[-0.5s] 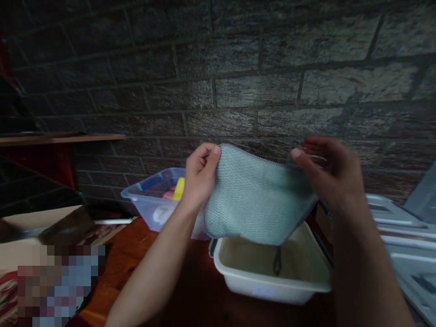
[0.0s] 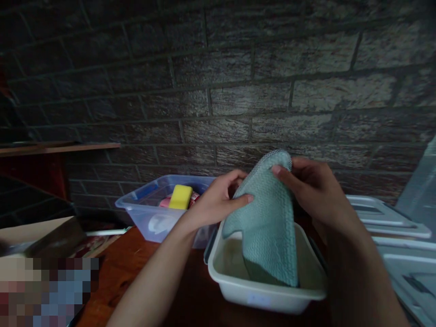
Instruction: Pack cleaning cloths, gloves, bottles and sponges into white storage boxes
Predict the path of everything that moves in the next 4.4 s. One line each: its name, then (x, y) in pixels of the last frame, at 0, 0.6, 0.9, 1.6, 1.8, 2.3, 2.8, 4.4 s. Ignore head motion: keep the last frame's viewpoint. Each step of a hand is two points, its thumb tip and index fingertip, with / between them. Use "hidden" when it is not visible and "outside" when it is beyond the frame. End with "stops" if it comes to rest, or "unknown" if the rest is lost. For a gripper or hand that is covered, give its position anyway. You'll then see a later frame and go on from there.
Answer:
light green cleaning cloth: (267, 218) (264, 193) (264, 213) (274, 236) (273, 218) (264, 196) (264, 190) (263, 198)
left hand: (255, 195)/(253, 187) (225, 166)/(225, 169) (228, 169)/(228, 171) (259, 200)/(255, 171) (248, 197)/(247, 192) (216, 161)/(217, 168) (212, 158)/(216, 157) (206, 155)/(212, 161)
right hand: (276, 172)/(278, 183) (300, 158)/(305, 171) (276, 202)/(272, 209) (267, 191)/(267, 200) (293, 158)/(296, 180) (317, 148)/(308, 162) (315, 152)/(311, 150) (319, 152)/(312, 156)

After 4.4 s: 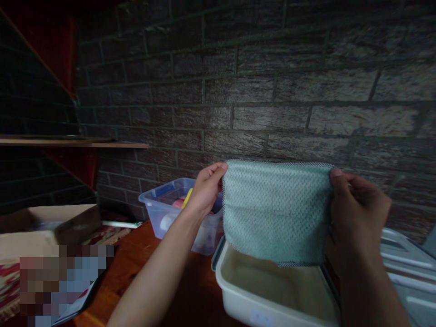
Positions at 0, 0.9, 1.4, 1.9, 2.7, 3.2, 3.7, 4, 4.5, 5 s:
light green cleaning cloth: (277, 212) (276, 208) (275, 208) (268, 219) (262, 226) (268, 233) (272, 214) (264, 213) (271, 240) (271, 253)
left hand: (228, 165)/(232, 171) (232, 168)/(230, 179) (231, 168)/(229, 179) (234, 172)/(233, 162) (233, 188)/(233, 180) (221, 202)/(227, 190) (228, 192)/(223, 195) (223, 202)/(221, 199) (230, 231)/(233, 225) (233, 230)/(236, 220)

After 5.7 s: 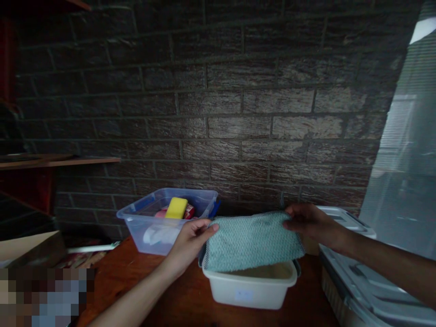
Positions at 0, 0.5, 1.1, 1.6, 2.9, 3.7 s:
light green cleaning cloth: (252, 242) (249, 242) (253, 235) (253, 230) (266, 238) (257, 236)
left hand: (219, 228)/(219, 233) (213, 223)/(214, 220) (214, 217)/(215, 217) (216, 217)/(215, 209) (223, 231)/(227, 224) (223, 218)/(223, 210)
right hand: (283, 223)/(288, 225) (287, 226)/(285, 224) (291, 214)/(292, 223) (293, 211)/(291, 200) (294, 203)/(297, 212) (287, 208)/(291, 215)

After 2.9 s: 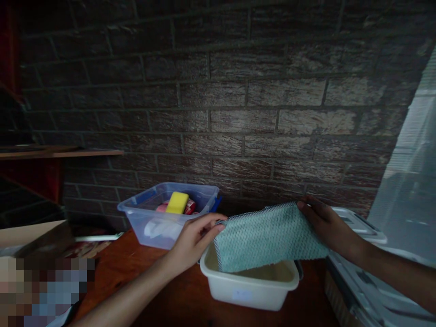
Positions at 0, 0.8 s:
light green cleaning cloth: (267, 237) (257, 235)
left hand: (222, 228)/(226, 221) (222, 214)/(222, 207)
right hand: (298, 202)/(301, 212) (290, 207)/(294, 215)

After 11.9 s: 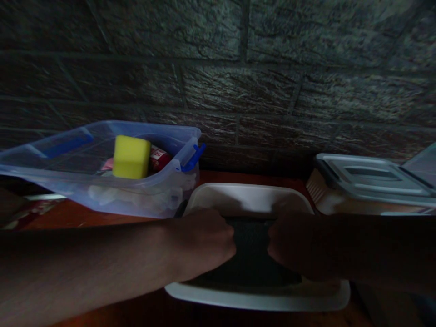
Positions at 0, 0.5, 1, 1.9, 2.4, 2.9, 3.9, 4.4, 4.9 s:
light green cleaning cloth: (252, 254) (253, 264) (272, 261) stops
left hand: (210, 249)/(209, 263) (186, 277)/(184, 295) (223, 254)/(240, 230) (252, 266)/(258, 218) (258, 273)/(258, 218) (247, 273)/(255, 224) (247, 275)/(256, 223) (245, 275)/(255, 226) (243, 266)/(250, 229)

